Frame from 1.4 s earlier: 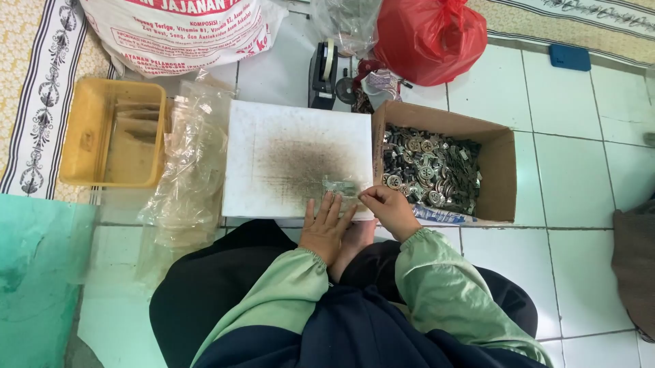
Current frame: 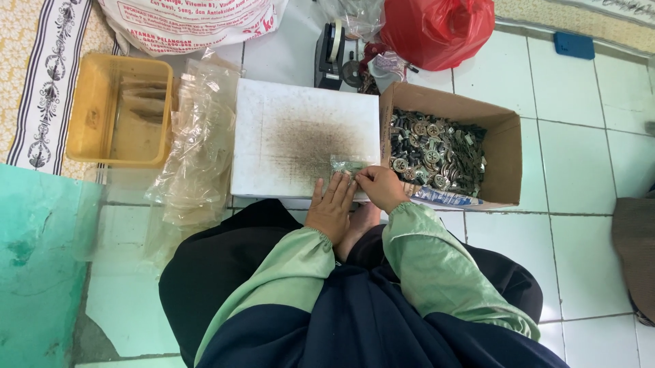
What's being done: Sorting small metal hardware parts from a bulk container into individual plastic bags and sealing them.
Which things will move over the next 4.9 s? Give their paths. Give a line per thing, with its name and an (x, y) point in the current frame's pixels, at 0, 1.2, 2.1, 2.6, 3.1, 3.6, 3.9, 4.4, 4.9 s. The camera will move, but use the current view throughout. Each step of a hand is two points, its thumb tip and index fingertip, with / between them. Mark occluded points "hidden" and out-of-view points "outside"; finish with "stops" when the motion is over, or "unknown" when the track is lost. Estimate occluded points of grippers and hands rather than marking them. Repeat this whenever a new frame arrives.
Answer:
small filled plastic packet: (348, 167) (344, 169) (340, 168) (339, 167) (340, 164) (344, 175) (357, 175) (351, 205) (258, 210)
left hand: (345, 215)/(354, 183) (341, 209)/(355, 182) (343, 208)/(355, 181) (344, 208)/(356, 183) (350, 213)/(355, 180) (350, 201)/(346, 186) (352, 200)/(352, 193) (344, 216)/(345, 215) (206, 227)/(206, 218)
right hand: (359, 179)/(357, 181) (360, 170)/(366, 170) (353, 213)/(359, 182) (348, 212)/(357, 172) (348, 215)/(360, 174) (361, 207)/(365, 195) (372, 205)/(373, 201) (364, 216)/(360, 212) (252, 219)/(243, 214)

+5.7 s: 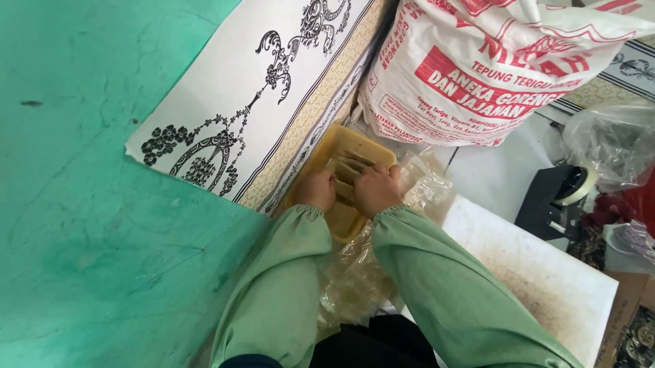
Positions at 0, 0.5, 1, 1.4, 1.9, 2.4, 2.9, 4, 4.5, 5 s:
small filled plastic packet: (345, 186) (352, 172) (348, 190) stops
empty clear plastic bag: hidden hidden hidden hidden hidden hidden (421, 214) outside (508, 362) outside
left hand: (331, 181)/(331, 182) (341, 182)/(346, 168) (396, 316)/(391, 279) outside (474, 349)/(484, 325) (449, 264)/(442, 232) (437, 246)/(414, 224) (485, 359)/(488, 336) (481, 344)/(486, 315) (491, 342)/(485, 306)
right hand: (360, 191)/(364, 192) (358, 167)/(366, 170) (397, 292)/(394, 280) outside/(462, 367) (495, 282)/(491, 271) (444, 190)/(459, 179) (452, 222)/(455, 222) outside outside/(538, 364) outside

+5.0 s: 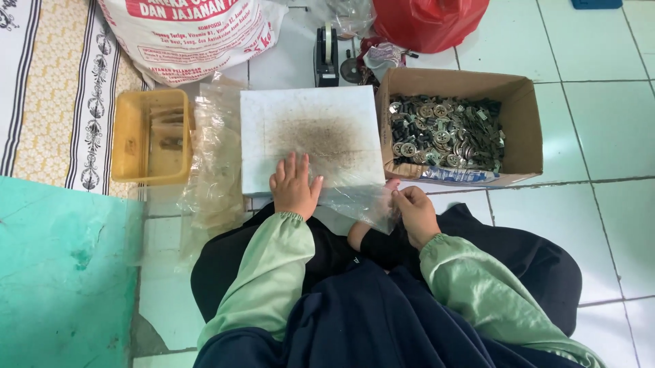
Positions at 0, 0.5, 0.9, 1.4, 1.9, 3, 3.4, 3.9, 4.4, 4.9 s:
empty clear plastic bag: (350, 198) (352, 186) (347, 188) (335, 191) (254, 167) (210, 126) stops
left hand: (321, 177)/(305, 156) (357, 213)/(353, 212) (351, 216)/(350, 218) (334, 206)/(323, 190) (247, 192)/(240, 164) (252, 179)/(246, 162) (372, 220)/(375, 200) (376, 195)/(383, 184) (381, 199)/(385, 180) (397, 196)/(396, 173)
right hand: (396, 193)/(395, 200) (397, 204)/(398, 212) (381, 219)/(386, 224) (368, 232)/(372, 231) (278, 170)/(289, 163) (250, 171)/(246, 156) (388, 201)/(390, 184) (399, 200)/(401, 191) (400, 186)/(403, 189) (466, 153)/(463, 147)

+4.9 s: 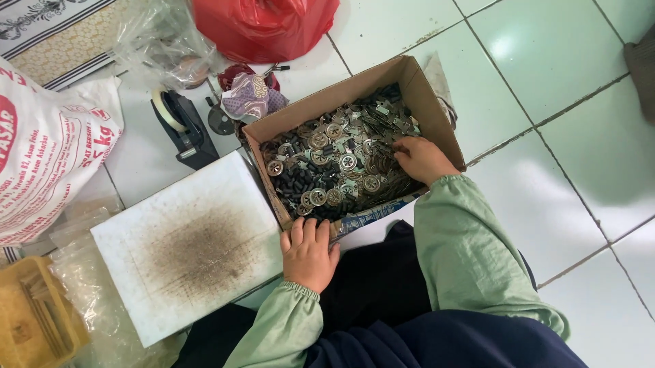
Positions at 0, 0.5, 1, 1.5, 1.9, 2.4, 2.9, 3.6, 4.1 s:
round spoked metal part: hidden hidden hidden hidden hidden hidden hidden (382, 177) (355, 177)
left hand: (338, 245)/(326, 222) (350, 249)/(339, 217) (360, 196)/(358, 180) (375, 195)/(372, 177) (353, 200)/(352, 198) (350, 201)/(347, 200) (351, 203)/(346, 202) (356, 221)/(352, 205) (340, 237)/(337, 220)
right hand: (397, 154)/(395, 144) (368, 178)/(368, 153) (371, 167)/(361, 152) (380, 171)/(371, 162) (373, 173)/(373, 163) (391, 175)/(387, 157) (360, 183)/(353, 178) (378, 179)/(380, 171) (371, 173)/(372, 167)

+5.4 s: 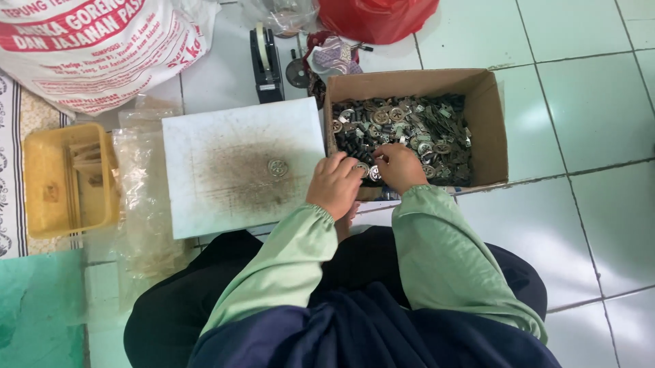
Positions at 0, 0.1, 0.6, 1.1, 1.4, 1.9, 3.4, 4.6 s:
round spoked metal part: (375, 173) (376, 172) (376, 168) (353, 174) (281, 183) stops
left hand: (362, 178)/(362, 171) (371, 172)/(368, 172) (360, 182)/(358, 184) (349, 190)/(348, 171) (281, 201)/(276, 184) (278, 198)/(275, 180) (352, 258)/(346, 250) (362, 191)/(349, 197)
right hand: (380, 159)/(375, 153) (383, 168)/(379, 161) (381, 173)/(383, 170) (362, 176)/(362, 169) (296, 181)/(295, 173) (286, 178)/(286, 171) (357, 211)/(361, 196) (369, 193)/(370, 181)

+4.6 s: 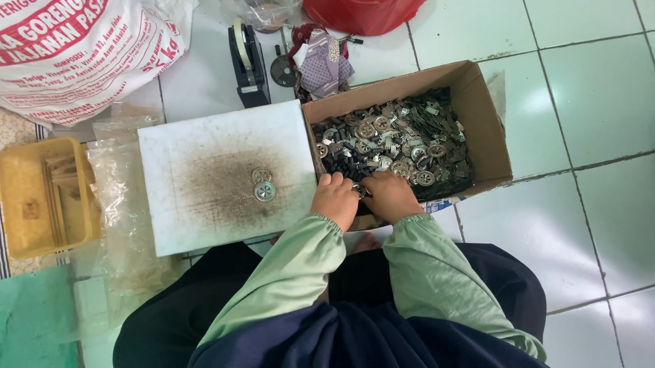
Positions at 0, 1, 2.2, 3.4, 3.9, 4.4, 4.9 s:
round spoked metal part: (360, 190) (283, 210) (273, 209) stops
round spoked metal part: hidden hidden (365, 192) (317, 219) (277, 167) (272, 173) (263, 179)
left hand: (358, 199)/(345, 205) (280, 217)/(276, 200) (355, 204)/(351, 207) (304, 227)/(305, 216) (265, 192)/(266, 173) (270, 191)/(270, 180) (360, 209)/(360, 207)
right hand: (366, 201)/(367, 188) (300, 206)/(301, 201) (369, 196)/(364, 188) (324, 223)/(319, 215) (276, 172)/(277, 165) (278, 175)/(276, 165) (396, 198)/(388, 194)

